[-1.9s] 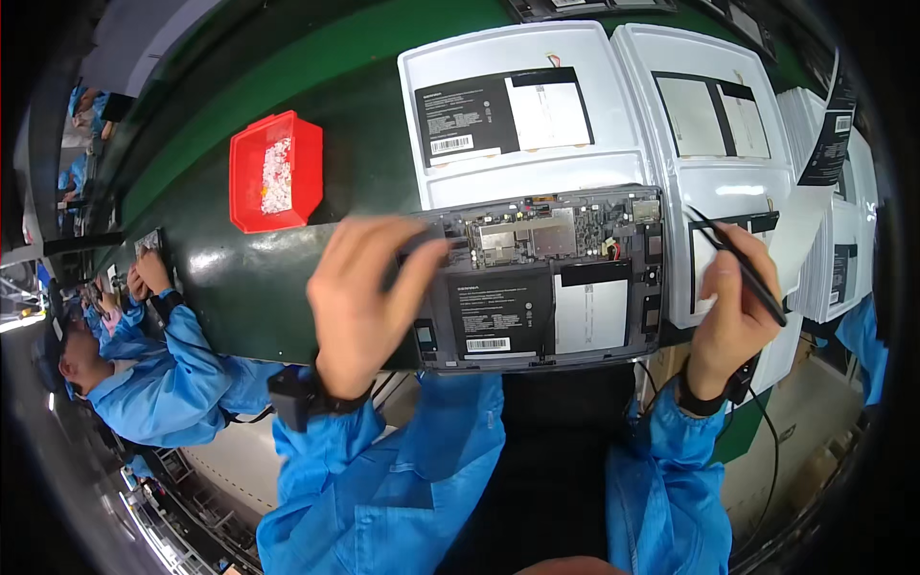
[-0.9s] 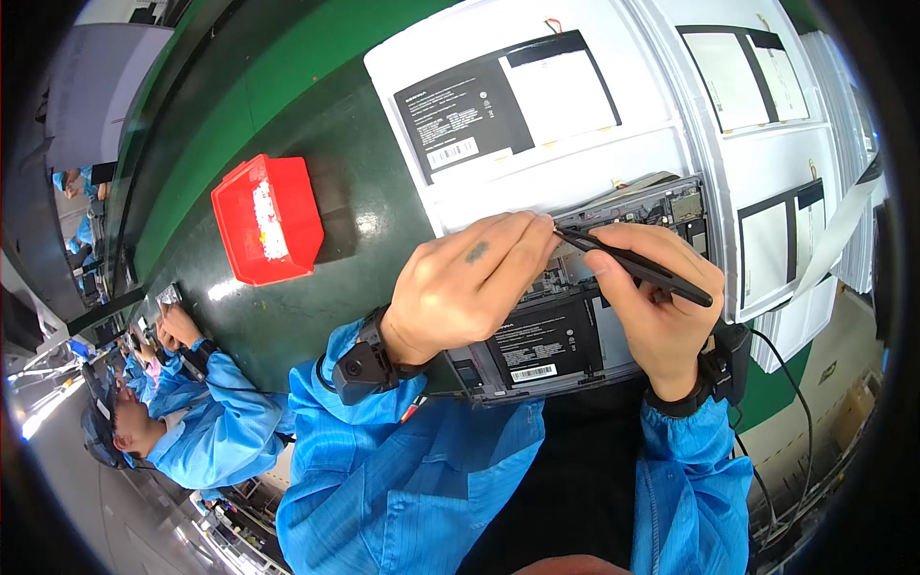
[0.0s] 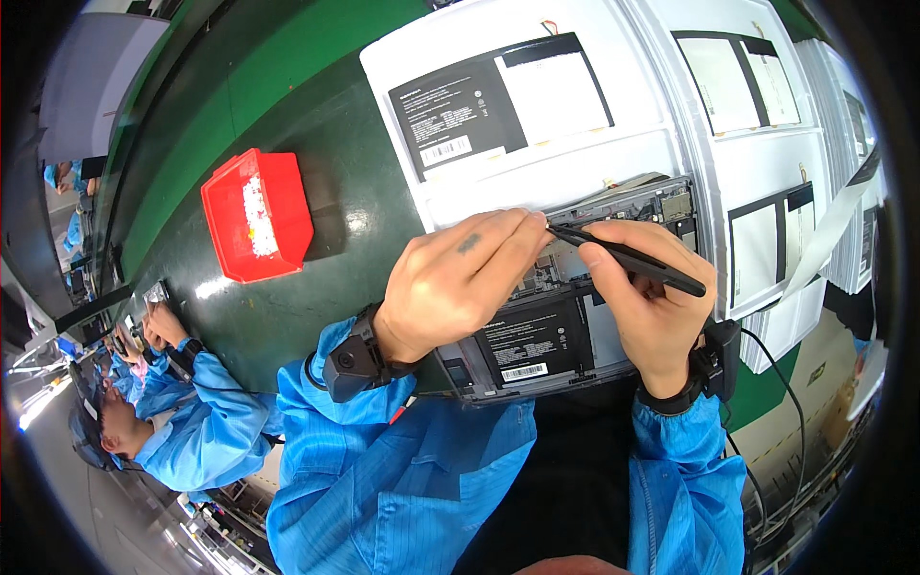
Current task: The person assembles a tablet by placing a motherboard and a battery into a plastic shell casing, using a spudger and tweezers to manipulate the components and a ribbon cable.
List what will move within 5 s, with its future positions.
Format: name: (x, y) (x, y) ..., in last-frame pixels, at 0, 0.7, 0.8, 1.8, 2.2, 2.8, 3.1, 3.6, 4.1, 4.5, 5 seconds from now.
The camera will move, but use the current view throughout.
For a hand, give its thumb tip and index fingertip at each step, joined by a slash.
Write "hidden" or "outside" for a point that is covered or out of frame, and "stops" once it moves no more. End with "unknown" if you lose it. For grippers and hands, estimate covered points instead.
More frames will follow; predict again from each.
black tweezers: (628, 259) (628, 256) (628, 255) (625, 262) (624, 267) (624, 258) (628, 263) (617, 263) (645, 283) (636, 271) (625, 268)
right hand: (583, 255)/(598, 225) (583, 252)/(597, 222) (582, 251)/(597, 222) (583, 260)/(597, 229) (582, 260)/(593, 233) (578, 257)/(592, 228) (585, 258)/(597, 230) (577, 259)/(587, 230) (604, 271)/(606, 244) (604, 274)/(610, 245) (591, 269)/(601, 238)

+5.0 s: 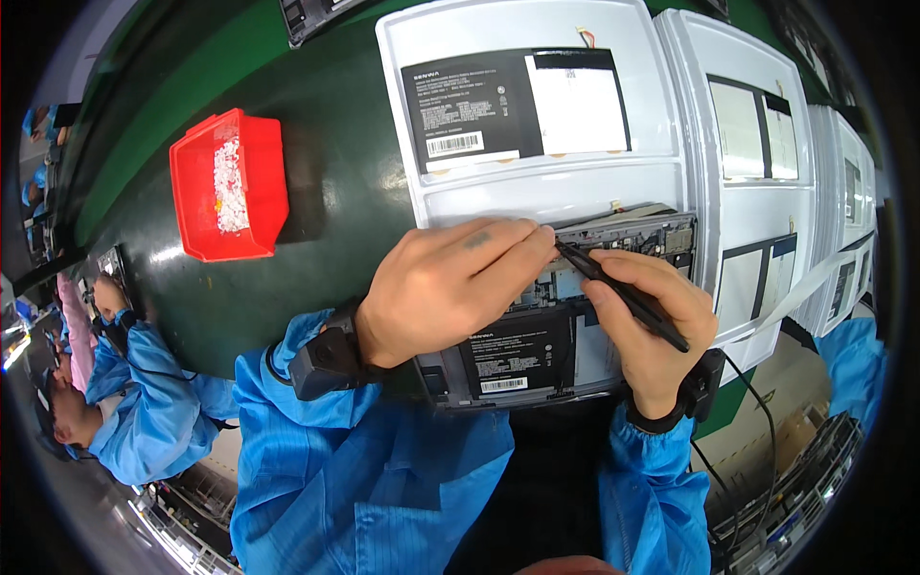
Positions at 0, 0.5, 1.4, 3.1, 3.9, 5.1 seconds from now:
black tweezers: (624, 295) (618, 295) (647, 287) (656, 263) (652, 255) (654, 271)
left hand: (525, 260)/(537, 241) (523, 259)/(535, 237) (360, 251)/(336, 225) (539, 253)/(545, 239) (522, 272)/(553, 234) (513, 287)/(538, 247)
right hand: (590, 290)/(606, 262) (583, 290)/(597, 263) (608, 281)/(626, 254) (624, 252)/(628, 234) (617, 246)/(619, 227) (613, 260)/(624, 242)

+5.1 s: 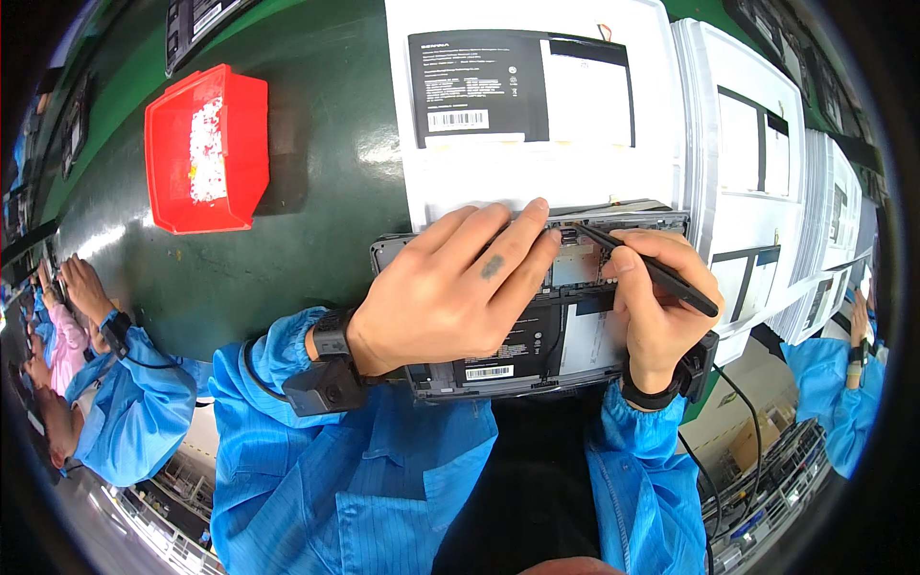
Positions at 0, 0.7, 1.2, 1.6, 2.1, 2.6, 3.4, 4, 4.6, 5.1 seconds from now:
black tweezers: (651, 269) (696, 281) (733, 301) (831, 214) hidden hidden (741, 253) (618, 268) stops
open tablet with battery and motherboard: (535, 302) (535, 302) (534, 316) (690, 63) hidden outside outside stops
open tablet with battery and motherboard: hidden hidden outside outside outside (212, 211) (535, 278) stops
left hand: (507, 274)/(537, 235) (379, 240)/(370, 191) (407, 294)/(414, 247) outside outside (123, 329)/(134, 281) (551, 215)/(561, 169) (513, 208)/(536, 192) (512, 215)/(528, 200) (509, 217)/(526, 199)
right hand: (610, 254)/(624, 237) (679, 272)/(683, 246) (705, 285)/(706, 252) (814, 194)/(801, 172) unknown

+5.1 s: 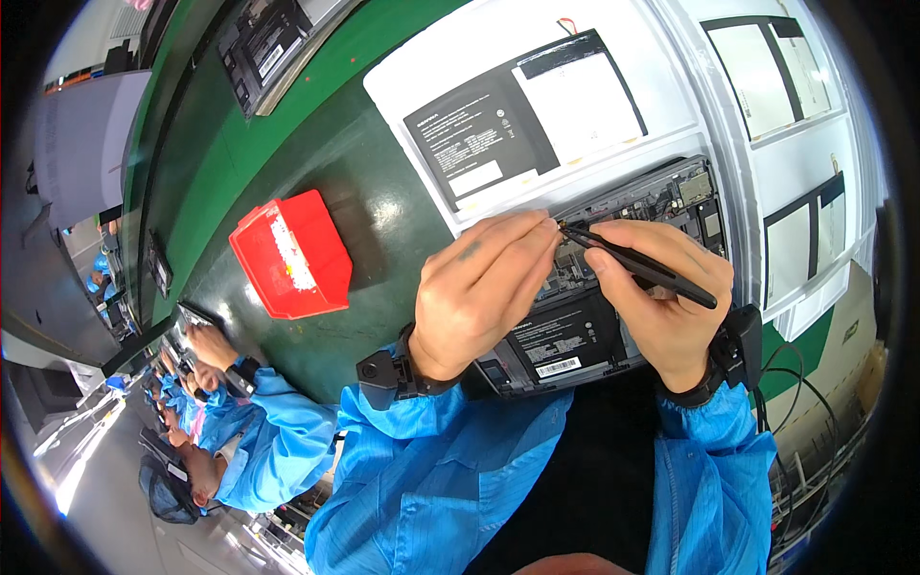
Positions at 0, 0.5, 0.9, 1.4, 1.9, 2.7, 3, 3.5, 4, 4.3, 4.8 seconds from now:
black tweezers: (643, 264) (643, 264) (648, 274) (666, 259) (660, 248) (663, 230) (666, 223) (665, 217) (654, 238) (644, 242) (642, 250)
left hand: (541, 242)/(545, 227) (541, 243)/(546, 225) (536, 256)/(543, 240) (287, 295)/(283, 300) (549, 236)/(548, 217) (551, 234)/(549, 222) (553, 234)/(547, 222) (549, 223)/(547, 201) (527, 261)/(563, 224) stops
right hand: (595, 260)/(608, 227) (595, 262)/(602, 230) (600, 281)/(605, 247) (624, 257)/(633, 224) (621, 248)/(624, 216) (622, 235)/(622, 209) (619, 224)/(621, 203) (619, 218)/(623, 192) (611, 240)/(615, 214) (601, 245)/(606, 212) (598, 247)/(602, 216)

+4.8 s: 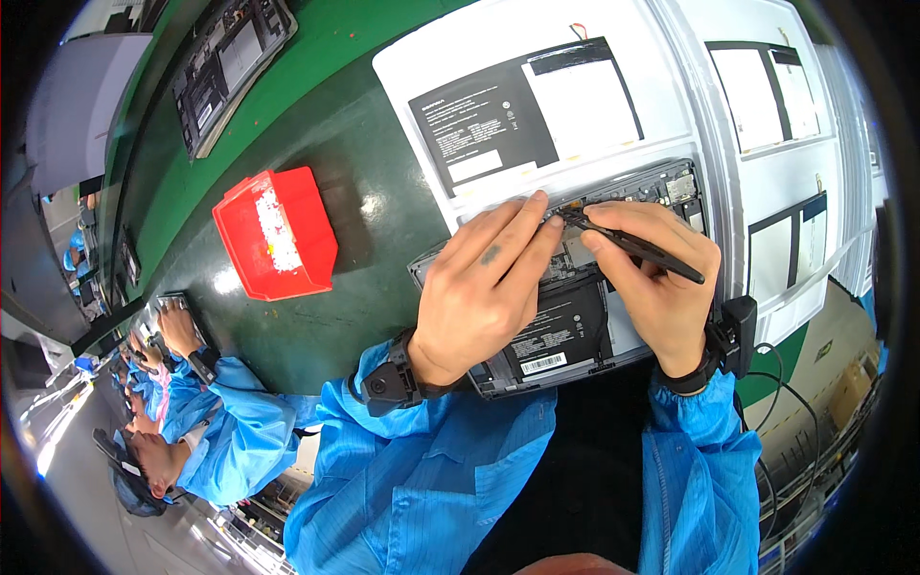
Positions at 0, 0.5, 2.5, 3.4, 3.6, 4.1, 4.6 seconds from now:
black tweezers: (635, 247) (639, 241) outside hidden hidden hidden hidden
right hand: (593, 242)/(598, 212) (600, 237)/(605, 210) outside outside outside outside outside

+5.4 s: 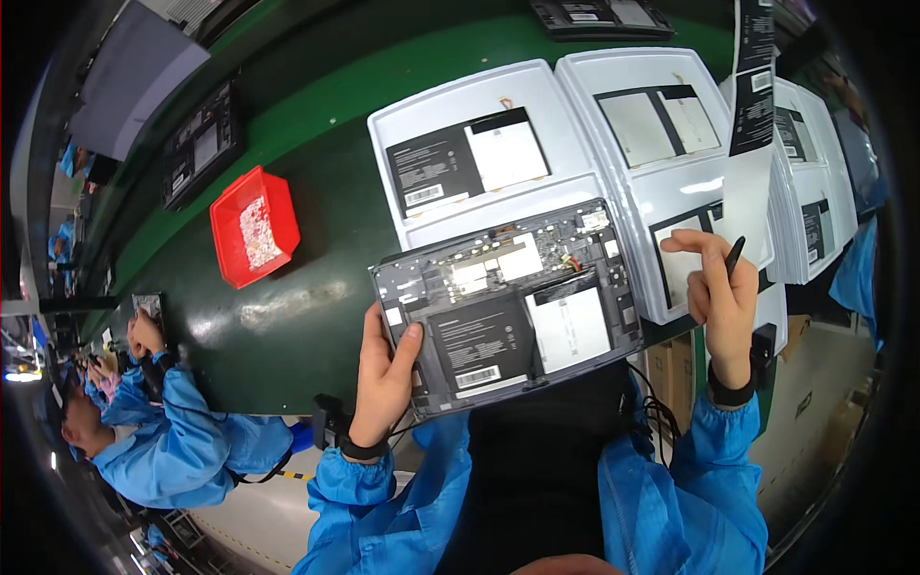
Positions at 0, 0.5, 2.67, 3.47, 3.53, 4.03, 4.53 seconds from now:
black tweezers: (733, 256) (649, 259) (561, 266) stops
left hand: (416, 327)/(406, 297) (491, 261)/(478, 237) (485, 262)/(491, 244) stops
right hand: (702, 248)/(674, 250) (605, 241)/(592, 246) (528, 266)/(533, 246) stops

